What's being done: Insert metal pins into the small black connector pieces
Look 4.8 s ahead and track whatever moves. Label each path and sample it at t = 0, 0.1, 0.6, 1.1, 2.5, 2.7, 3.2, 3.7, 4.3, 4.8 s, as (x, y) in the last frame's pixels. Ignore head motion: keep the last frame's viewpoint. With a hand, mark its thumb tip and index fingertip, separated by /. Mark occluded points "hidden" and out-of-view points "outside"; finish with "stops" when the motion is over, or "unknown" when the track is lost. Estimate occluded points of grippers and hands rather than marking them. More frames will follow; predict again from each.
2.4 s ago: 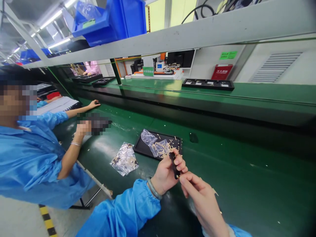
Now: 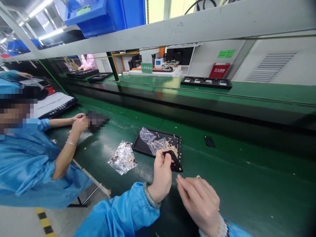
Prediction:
flat black plastic piece: (174, 162) (174, 161) (187, 172) (186, 170) (184, 169) (185, 169) (181, 162) (184, 165) (183, 164) (185, 170)
left hand: (169, 153)/(170, 153) (170, 151)/(171, 151) (184, 160)/(184, 166) (184, 160)/(185, 167) (183, 159)/(185, 164) (184, 160)/(187, 166) (177, 155)/(170, 157) (181, 162)/(171, 163) (179, 159)/(170, 161) (186, 162)/(186, 167)
right hand: (183, 182)/(179, 180) (186, 183)/(182, 180) (193, 173)/(188, 169) (196, 174)/(191, 168) (188, 176)/(186, 166) (189, 175)/(186, 166) (196, 173)/(194, 168) (197, 171)/(195, 170) (200, 171)/(197, 171) (195, 174)/(194, 174)

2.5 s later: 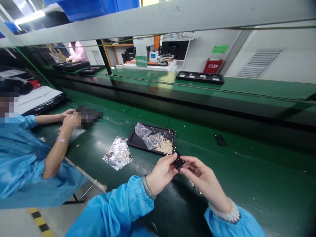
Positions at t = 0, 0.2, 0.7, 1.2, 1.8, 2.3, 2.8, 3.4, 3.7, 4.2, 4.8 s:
flat black plastic piece: (178, 161) (179, 162) (176, 155) (178, 158) (177, 157) (179, 163) (178, 162) (179, 165) (180, 165) (181, 170) (178, 165)
left hand: (177, 153)/(179, 157) (178, 154)/(180, 158) (172, 149)/(165, 151) (175, 155)/(165, 157) (174, 153)/(165, 155) (180, 155)/(180, 160) (180, 159)/(183, 161) (180, 163)/(184, 167) (180, 163)/(183, 167) (180, 168)/(185, 173) (180, 162)/(183, 166)
right hand: (182, 169)/(180, 159) (183, 167)/(180, 159) (189, 165)/(187, 160) (191, 163)/(189, 162) (193, 163)/(191, 163) (189, 165)/(188, 165) (187, 166)/(187, 167) (187, 170)/(185, 171) (187, 171)/(186, 170) (188, 174)/(185, 178) (189, 172)/(187, 174)

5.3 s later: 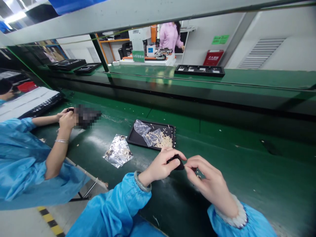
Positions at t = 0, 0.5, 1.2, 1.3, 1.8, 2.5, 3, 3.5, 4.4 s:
flat black plastic piece: (178, 163) (177, 164) (178, 165) (178, 165) (178, 164) (179, 164) (179, 161) (185, 162) (186, 163)
right hand: (187, 168)/(186, 171) (188, 169)/(187, 174) (187, 170)/(188, 176) (187, 170)/(188, 176) (187, 170)/(188, 176) (185, 167)/(187, 173) (189, 167)/(187, 167) (192, 167)/(188, 162) (190, 169)/(186, 166)

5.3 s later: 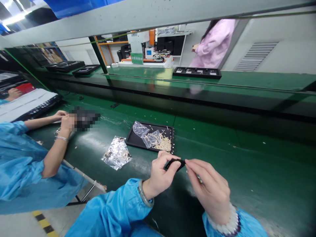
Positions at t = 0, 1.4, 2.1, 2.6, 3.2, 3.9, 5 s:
flat black plastic piece: (175, 164) (172, 165) (174, 165) (175, 167) (196, 155) (226, 139) (226, 139)
left hand: (178, 162)/(179, 161) (176, 155)/(177, 157) (176, 158)/(179, 158) (180, 163)/(185, 163) (182, 160)/(179, 145) (184, 163)/(187, 160) (187, 166)/(191, 166)
right hand: (190, 168)/(185, 163) (186, 169)/(180, 163) (183, 168)/(179, 165) (184, 166)/(190, 176) (201, 142)/(199, 139) (212, 175)/(211, 175) (203, 168)/(201, 165)

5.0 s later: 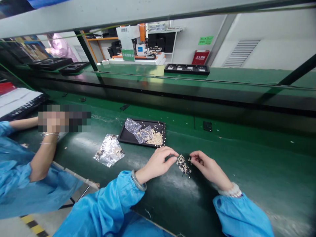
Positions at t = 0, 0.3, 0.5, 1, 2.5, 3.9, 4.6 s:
small metal contact strip: (190, 160) (183, 156) (178, 156) (165, 142) (160, 138) (154, 136) (159, 133)
left hand: (177, 158)/(180, 157) (182, 159)/(182, 155) (177, 156)/(179, 157) (164, 144)/(166, 144) (150, 136)/(153, 138) (152, 137)/(156, 137) (150, 134)/(152, 136)
right hand: (192, 159)/(190, 157) (184, 156)/(187, 158) (179, 157)/(180, 156) (166, 143)/(165, 146) (162, 136)/(161, 136) (156, 137)/(155, 137) (161, 134)/(161, 135)

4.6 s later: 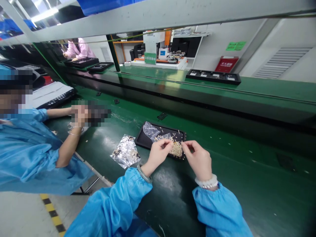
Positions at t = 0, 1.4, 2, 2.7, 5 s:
small metal contact strip: (181, 143) (188, 159) (186, 159) (179, 146) hidden
left hand: (173, 143)/(174, 145) (175, 145)/(175, 149) (174, 145)/(174, 149) (170, 141)/(170, 145) (136, 110)/(134, 107)
right hand: (184, 144)/(183, 145) (191, 159)/(190, 162) (189, 160)/(188, 163) (182, 147)/(183, 152) unknown

